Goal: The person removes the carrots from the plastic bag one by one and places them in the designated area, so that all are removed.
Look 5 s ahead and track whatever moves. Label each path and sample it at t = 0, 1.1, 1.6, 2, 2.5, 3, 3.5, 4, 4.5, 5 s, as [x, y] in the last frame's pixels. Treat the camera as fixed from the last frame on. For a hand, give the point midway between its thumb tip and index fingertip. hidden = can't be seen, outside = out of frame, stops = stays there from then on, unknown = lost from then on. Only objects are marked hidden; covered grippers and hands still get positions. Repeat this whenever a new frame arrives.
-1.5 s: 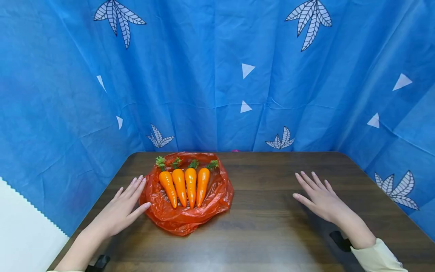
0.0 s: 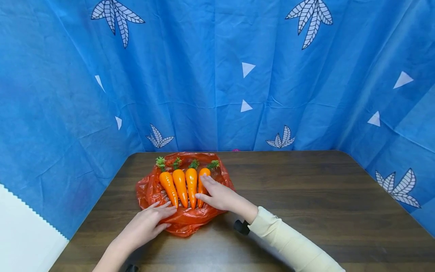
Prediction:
orange carrot with green top: [203, 180] [203, 179] [204, 178] [204, 175] [204, 171] [207, 168] [218, 164] [242, 162] [260, 163] [265, 172]
right hand: [197, 187] [196, 193] [203, 188] [209, 185] [211, 179] [218, 174] [235, 170] [264, 168] [283, 171] [291, 178]

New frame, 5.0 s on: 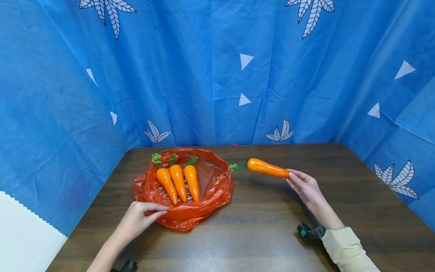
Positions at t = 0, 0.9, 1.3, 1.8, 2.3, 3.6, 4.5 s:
orange carrot with green top: [264, 168] [265, 179] [263, 181] stops
right hand: [290, 173] [288, 183] [287, 185] [288, 185] [287, 177] [198, 174] [189, 185]

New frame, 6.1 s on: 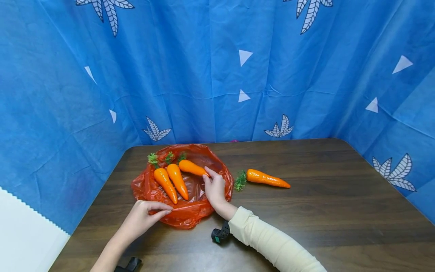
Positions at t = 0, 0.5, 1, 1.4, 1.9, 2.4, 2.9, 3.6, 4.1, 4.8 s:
orange carrot with green top: [192, 168] [195, 166] [200, 167] [205, 166] [213, 169] [230, 176] [254, 184] [270, 187] [272, 193] [272, 195]
right hand: [203, 171] [211, 168] [219, 168] [226, 168] [240, 170] [258, 176] [282, 186] [300, 193] [300, 197] [299, 201]

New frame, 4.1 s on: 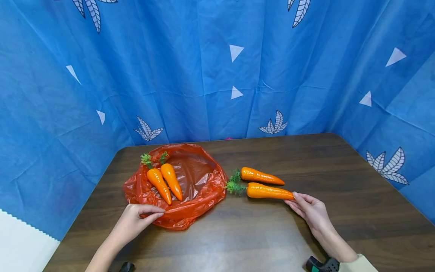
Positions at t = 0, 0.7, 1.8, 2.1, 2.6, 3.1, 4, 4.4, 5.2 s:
right hand: [294, 195] [293, 198] [294, 190] [280, 186] [208, 170] [173, 180] [174, 186] [178, 184] [182, 183]

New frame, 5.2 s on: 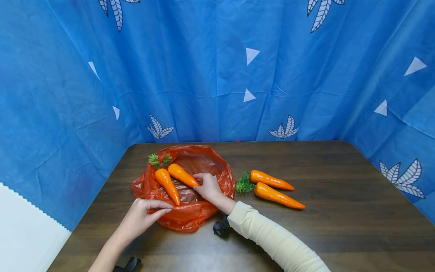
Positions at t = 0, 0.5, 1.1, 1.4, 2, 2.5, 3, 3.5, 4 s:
orange carrot with green top: [182, 175] [184, 173] [192, 170] [196, 170] [203, 169] [211, 169] [220, 170] [231, 173] [240, 177]
right hand: [191, 182] [197, 177] [207, 169] [213, 167] [224, 167] [233, 168] [245, 170] [257, 175] [267, 181]

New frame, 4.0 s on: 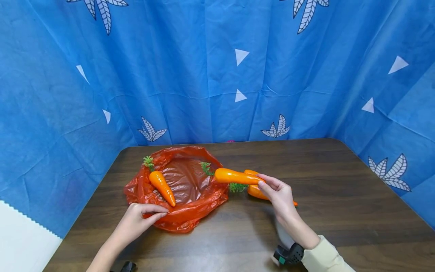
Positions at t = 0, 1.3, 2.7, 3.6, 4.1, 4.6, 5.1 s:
orange carrot with green top: [233, 177] [263, 199] [264, 206] stops
right hand: [259, 180] [292, 208] [290, 212] [289, 204] [248, 186] [202, 177] [172, 187]

